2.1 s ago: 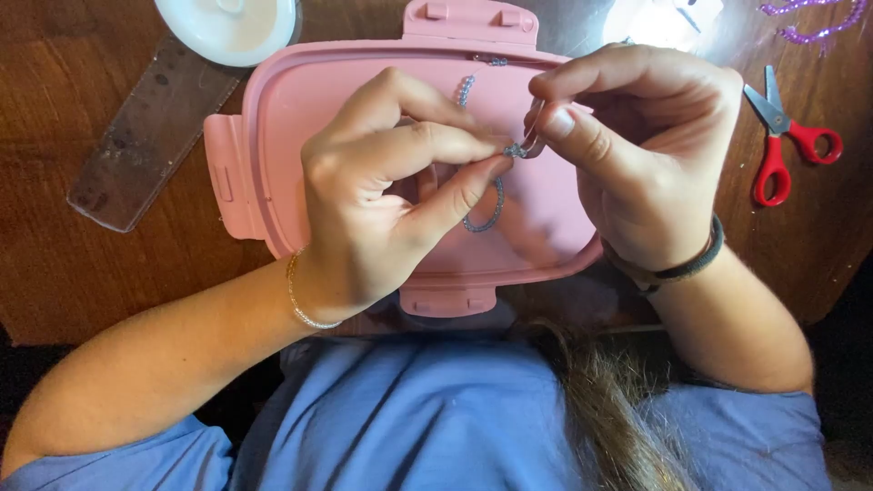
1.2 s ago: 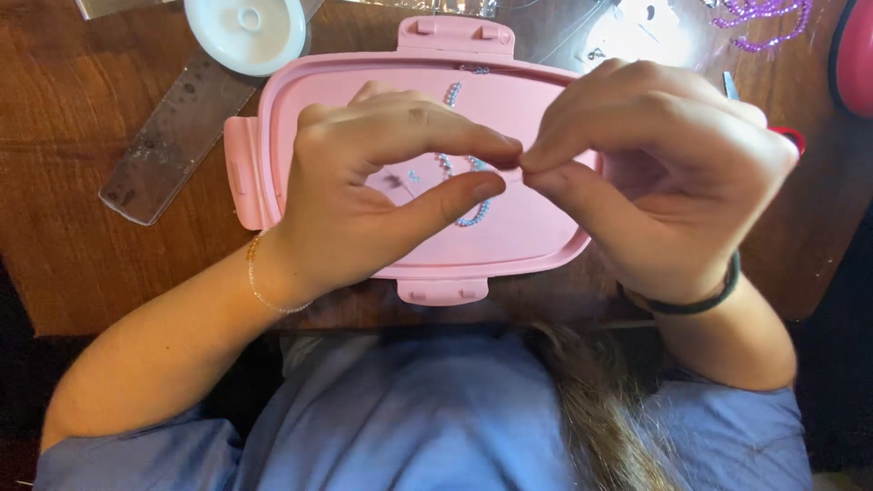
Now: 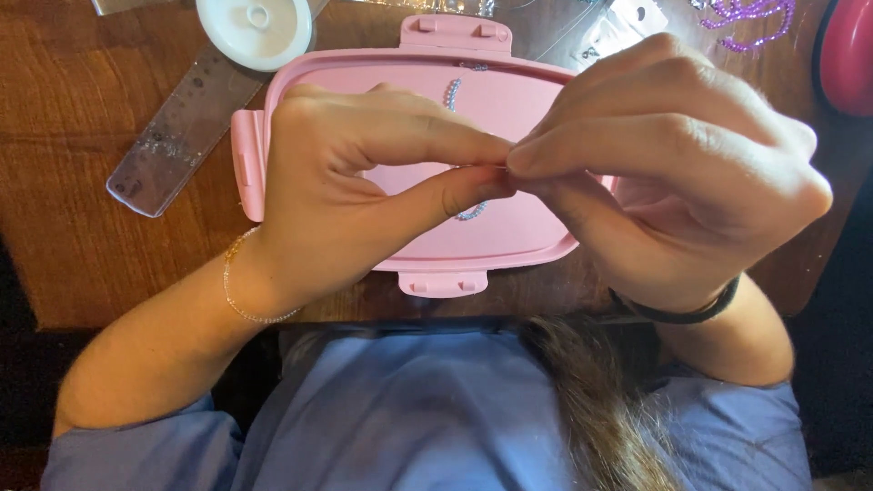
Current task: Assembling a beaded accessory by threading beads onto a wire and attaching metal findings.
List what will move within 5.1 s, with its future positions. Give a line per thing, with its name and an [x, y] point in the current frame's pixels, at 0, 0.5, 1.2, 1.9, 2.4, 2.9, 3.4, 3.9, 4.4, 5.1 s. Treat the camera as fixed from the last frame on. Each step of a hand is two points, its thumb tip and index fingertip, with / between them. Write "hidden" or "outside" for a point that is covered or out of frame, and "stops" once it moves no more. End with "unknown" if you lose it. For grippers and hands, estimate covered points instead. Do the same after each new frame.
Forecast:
blue and silver beaded strand on clear wire: [464, 170] [466, 166] [464, 171] [464, 174] [463, 172] [464, 174] [459, 139] [462, 139] [463, 138] [469, 139]
left hand: [513, 172]/[519, 165] [446, 88]/[448, 80] [453, 92]/[456, 92] [418, 140]/[404, 166] [439, 146]/[434, 160] [463, 139]/[470, 134] [490, 174]/[488, 182] [491, 177]/[493, 174] [489, 174]/[495, 169] [482, 150]/[484, 145]
right hand: [525, 118]/[529, 141] [492, 60]/[497, 52] [487, 97]/[497, 96] [464, 93]/[455, 95] [635, 14]/[640, 19] unknown

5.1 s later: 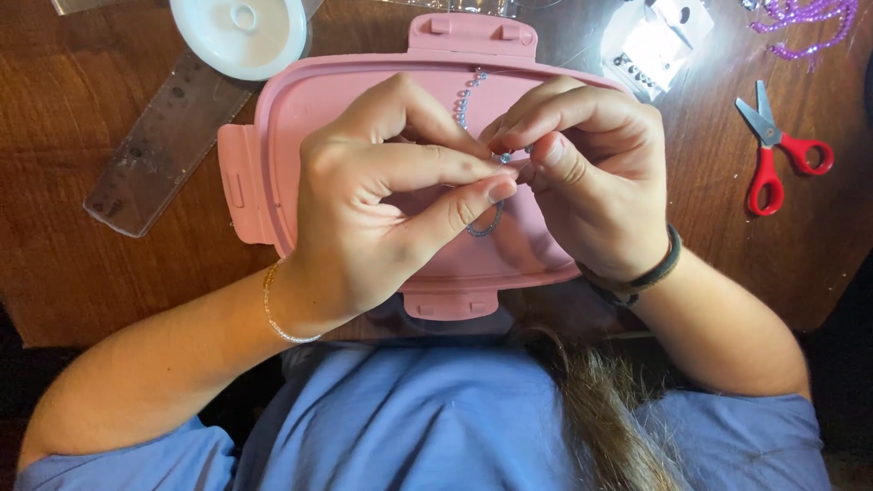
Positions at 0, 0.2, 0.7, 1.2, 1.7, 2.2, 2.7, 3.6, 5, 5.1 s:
blue and silver beaded strand on clear wire: [491, 158] [491, 157] [492, 158] [492, 157] [490, 155] [490, 156] [489, 156] [491, 157] [486, 179] [488, 182]
left hand: [507, 177]/[509, 169] [507, 175]/[508, 171] [507, 177]/[508, 171] [504, 176]/[509, 163] [504, 174]/[503, 168] [504, 174]/[506, 166] [504, 177]/[506, 170] [506, 177]/[507, 172] [501, 169]/[512, 147] [510, 173]/[519, 158]
right hand: [537, 137]/[516, 138] [536, 140]/[516, 140] [534, 148]/[520, 143] [530, 151]/[521, 146] [532, 155]/[528, 144] [536, 157]/[528, 140] [531, 155]/[528, 140] [532, 154]/[527, 140] [508, 153]/[529, 153] [511, 153]/[532, 153]

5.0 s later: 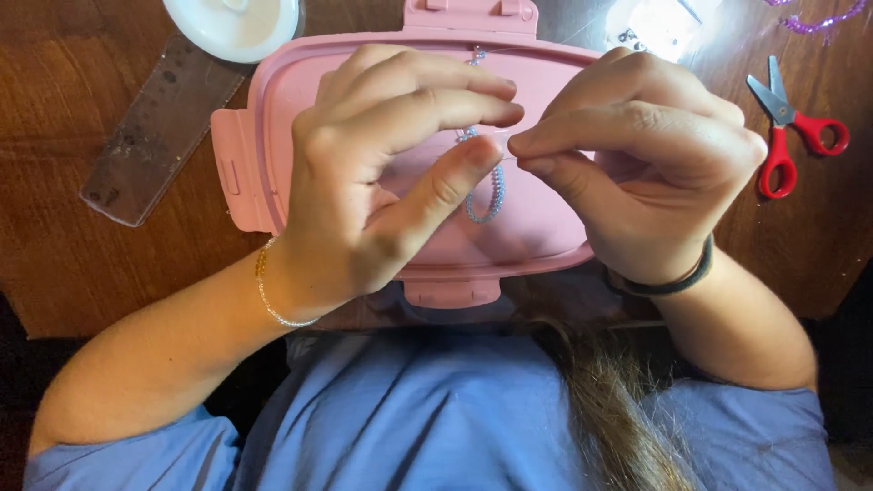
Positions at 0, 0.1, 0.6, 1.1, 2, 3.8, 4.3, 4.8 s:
blue and silver beaded strand on clear wire: [483, 164] [484, 165] [486, 173] [480, 161] [477, 162] [488, 158] [489, 139] [494, 143]
left hand: [495, 149]/[509, 128] [506, 154]/[516, 140] [509, 151]/[508, 159] [468, 79]/[465, 89] [469, 88]/[470, 100] [492, 119]/[480, 144] [513, 192]/[512, 184] [516, 202]/[510, 185]
right hand: [506, 136]/[527, 135] [509, 136]/[530, 135] [507, 143]/[517, 130] [519, 15]/[515, 32] [514, 58]/[488, 60] [818, 38]/[816, 20] [525, 120]/[513, 113] [521, 140]/[512, 132]

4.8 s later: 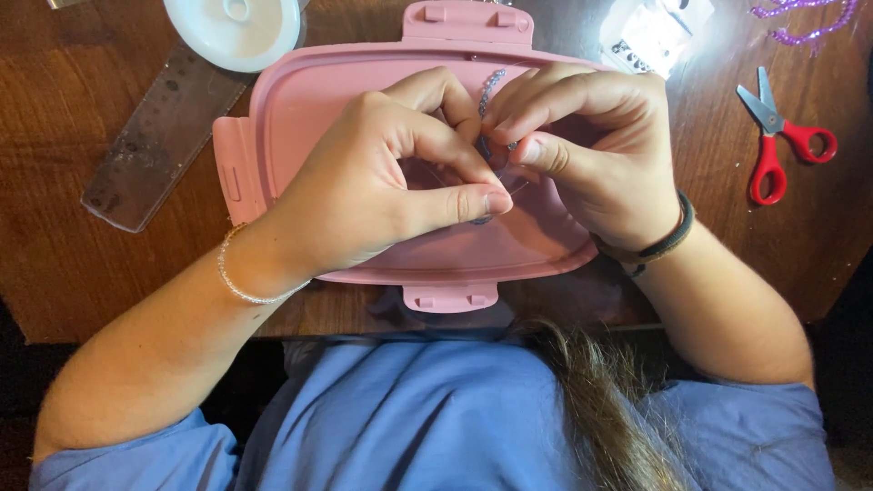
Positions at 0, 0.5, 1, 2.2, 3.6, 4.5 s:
blue and silver beaded strand on clear wire: [488, 150] [490, 151] [489, 150] [488, 150] [469, 115] [475, 149]
left hand: [510, 208]/[504, 192] [507, 205]/[506, 190] [505, 215]/[505, 200] [506, 218]/[500, 207] [472, 106]/[461, 124] [503, 155]/[488, 161]
right hand: [514, 148]/[506, 140] [513, 156]/[506, 144] [517, 155]/[497, 138] [514, 159]/[511, 152] [410, 192]/[415, 208] [516, 124]/[521, 114]

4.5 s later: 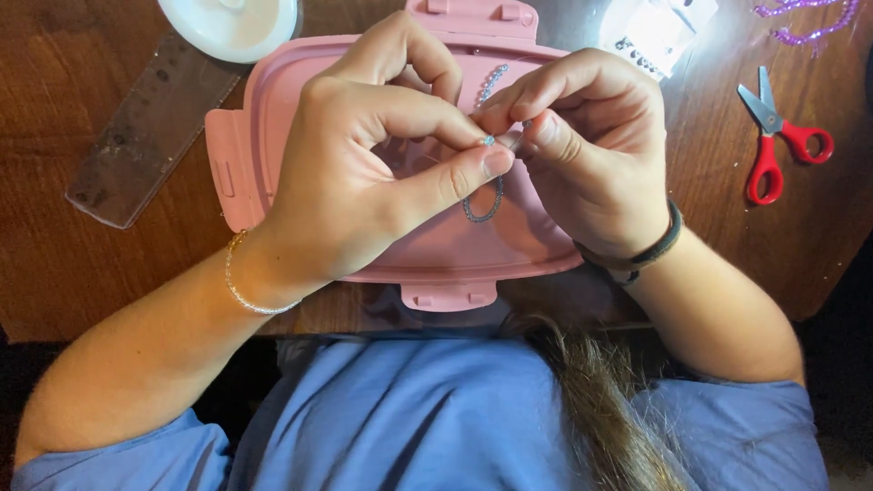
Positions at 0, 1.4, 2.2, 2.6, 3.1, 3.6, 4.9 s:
blue and silver beaded strand on clear wire: [484, 147] [491, 150] [500, 176] [490, 166] [487, 167] [486, 164] [476, 165]
left hand: [514, 154]/[497, 160] [513, 149]/[502, 158] [524, 157]/[533, 141] [498, 112]/[497, 111] [494, 110]/[491, 109] [496, 112]/[489, 118] [496, 123]/[492, 129]
right hand: [526, 122]/[531, 112] [507, 138]/[510, 115] [509, 147]/[515, 144] [517, 54]/[522, 73] [524, 59]/[525, 62] [509, 79]/[493, 61] [863, 53]/[869, 128]

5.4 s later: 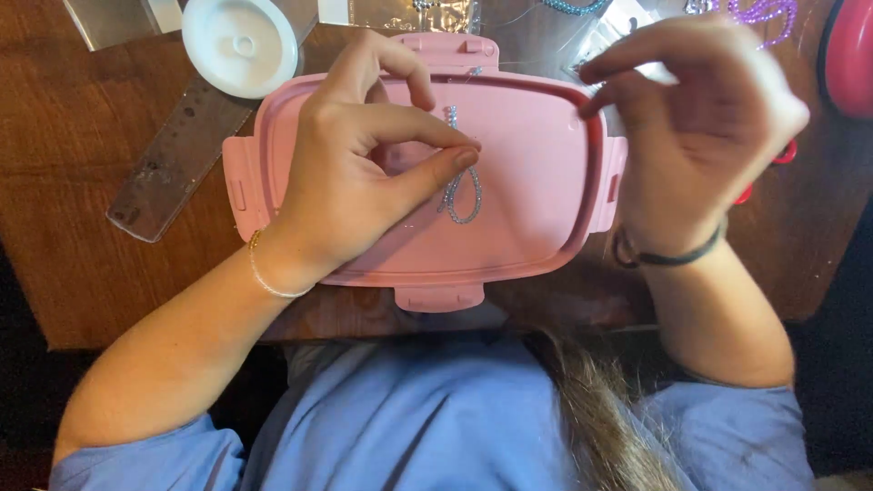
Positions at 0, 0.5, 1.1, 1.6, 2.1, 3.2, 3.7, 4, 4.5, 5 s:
left hand: [479, 145]/[473, 136] [478, 158]/[472, 159] [479, 165]/[472, 159] [479, 163]/[472, 157] [474, 154]/[469, 152] [485, 198]/[476, 197] [484, 180]/[476, 174] [485, 176]/[471, 173] [488, 182]/[475, 173] [485, 181]/[468, 177]
right hand: [616, 83]/[610, 68] [489, 131]/[485, 131] [488, 137]/[488, 127] [488, 137]/[489, 125] [488, 134]/[484, 120] [487, 147]/[478, 141] [520, 129]/[482, 121] [482, 149]/[487, 128] [478, 134]/[488, 147] [472, 137]/[482, 147]

